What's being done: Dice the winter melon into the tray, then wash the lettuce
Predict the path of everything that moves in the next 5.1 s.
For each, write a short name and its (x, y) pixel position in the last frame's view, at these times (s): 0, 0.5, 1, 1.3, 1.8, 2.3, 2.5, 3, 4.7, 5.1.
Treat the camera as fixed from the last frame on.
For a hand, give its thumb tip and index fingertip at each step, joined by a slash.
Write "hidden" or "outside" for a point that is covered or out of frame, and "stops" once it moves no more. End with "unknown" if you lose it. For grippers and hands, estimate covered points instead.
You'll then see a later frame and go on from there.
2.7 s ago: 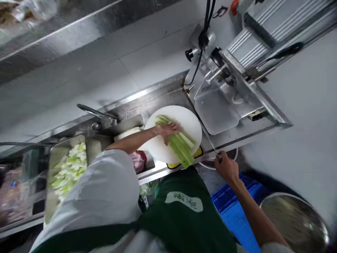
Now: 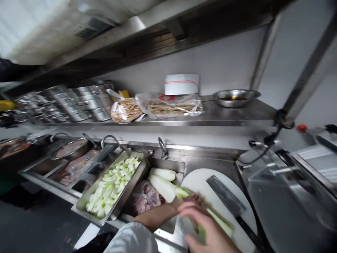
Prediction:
steel cleaver with black handle: (230, 200) (230, 200) (230, 200) (230, 200) (230, 200) (227, 197) (232, 197) (253, 227) (245, 223) (242, 218)
peeled green winter melon strips: hidden (199, 210) (198, 210) (197, 209) (193, 205) (196, 208) (196, 208) (212, 210) hidden (207, 211)

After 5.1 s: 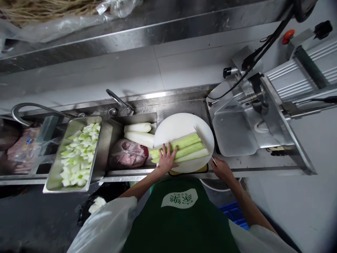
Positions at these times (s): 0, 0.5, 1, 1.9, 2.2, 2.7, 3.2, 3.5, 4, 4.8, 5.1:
steel cleaver with black handle: (205, 145) (204, 142) (208, 140) (201, 137) (197, 136) (195, 131) (194, 133) (192, 134) (193, 136) (191, 131) (189, 137)
peeled green winter melon strips: (179, 149) (179, 146) (178, 142) (176, 141) (175, 142) (175, 143) (174, 142) (174, 143) (173, 143) (173, 143) (171, 145)
left hand: (179, 163)/(177, 146) (177, 159)/(179, 139) (184, 154)/(181, 134) (185, 152)/(178, 132) (185, 153)/(179, 132) (185, 152)/(176, 132) (185, 152)/(177, 132) (185, 152)/(177, 133) (185, 152)/(177, 132) (182, 153)/(174, 134) (182, 152)/(175, 133)
right hand: (212, 160)/(210, 161) (211, 156)/(209, 156) (214, 157)/(215, 159) (209, 153)/(210, 154) (206, 149)/(206, 150) (202, 144)/(203, 145) (200, 148)/(202, 150) (198, 148)/(200, 150) (203, 157)/(206, 158) (201, 150)/(204, 152) (200, 159)/(204, 161)

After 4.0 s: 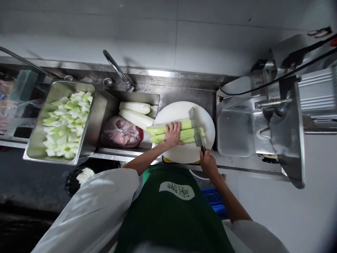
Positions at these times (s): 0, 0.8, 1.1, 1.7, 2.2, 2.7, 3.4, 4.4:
steel cleaver with black handle: (196, 129) (196, 125) (193, 130) (189, 126) (191, 129) (186, 128) (187, 126) (179, 126)
peeled green winter melon strips: (174, 133) (173, 133) (171, 134) (169, 134) (170, 133) (169, 133) (169, 133) (166, 133)
left hand: (184, 144)/(180, 122) (181, 144)/(177, 123) (181, 144)/(177, 123) (176, 145)/(173, 124) (174, 144)/(170, 124) (175, 144)/(171, 124) (173, 143)/(168, 124) (169, 144)/(163, 124)
right hand: (201, 153)/(204, 154) (202, 146)/(204, 148) (200, 155)/(202, 157) (193, 146)/(196, 148) (197, 154)/(200, 157) (190, 149)/(194, 151) (192, 150)/(196, 152) (185, 147)/(188, 148)

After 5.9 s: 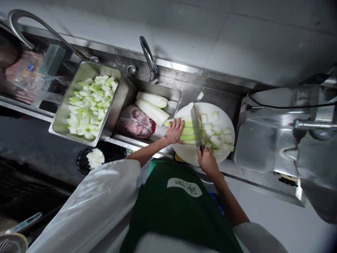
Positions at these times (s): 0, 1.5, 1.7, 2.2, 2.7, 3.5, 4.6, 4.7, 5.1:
left hand: (183, 143)/(184, 120) (178, 131)/(176, 119) (172, 122)/(174, 121) (173, 122)/(175, 122) (189, 130)/(190, 122) (186, 141)/(186, 122) (185, 132)/(184, 122) (183, 130)/(181, 121) (180, 127)/(177, 121)
right hand: (199, 150)/(201, 152) (202, 150)/(205, 152) (198, 151)/(201, 153) (203, 152)/(206, 154) (202, 148)/(201, 147) (197, 148)/(197, 148) (194, 143)/(194, 145) (195, 143)/(195, 145) (194, 148)/(195, 151)

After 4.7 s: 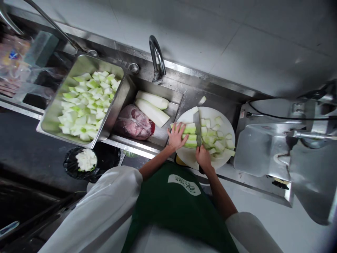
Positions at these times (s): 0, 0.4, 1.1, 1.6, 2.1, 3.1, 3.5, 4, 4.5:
left hand: (187, 134)/(185, 124) (184, 131)/(181, 124) (185, 132)/(182, 124) (181, 129)/(179, 123) (179, 127)/(178, 123) unknown
right hand: (199, 148)/(199, 149) (199, 153)/(199, 155) (195, 148)/(196, 150) (196, 152)/(195, 155) (191, 148)/(191, 150) (200, 152)/(201, 154) (200, 154)/(200, 155) (194, 150)/(194, 151) (196, 153)/(196, 155)

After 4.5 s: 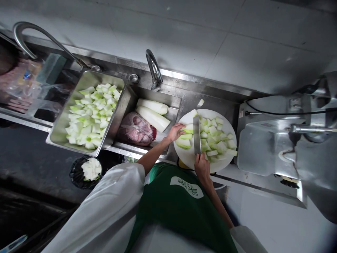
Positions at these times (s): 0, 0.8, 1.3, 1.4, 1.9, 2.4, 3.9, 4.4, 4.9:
steel cleaver with black handle: (197, 137) (195, 135) (196, 133) (194, 133) (191, 134) (193, 137) (188, 140) (186, 134) (187, 134)
peeled green winter melon strips: (185, 136) (186, 138) (184, 143) (184, 143) (183, 144) (184, 143) (181, 144) stops
left hand: (186, 131)/(186, 129) (187, 139)/(187, 137) (182, 143)/(183, 140) (182, 142)/(182, 140) (180, 148)/(183, 139) (181, 149)/(183, 140) (180, 146)/(179, 141) (180, 146)/(178, 137) (181, 148)/(179, 140)
right hand: (198, 156)/(198, 158) (197, 151)/(197, 153) (197, 152)/(198, 154) (196, 152)/(196, 154) (194, 150)/(195, 152) (197, 155)/(198, 156) (194, 158)/(195, 161) (191, 153)/(191, 155) (193, 150)/(194, 153)

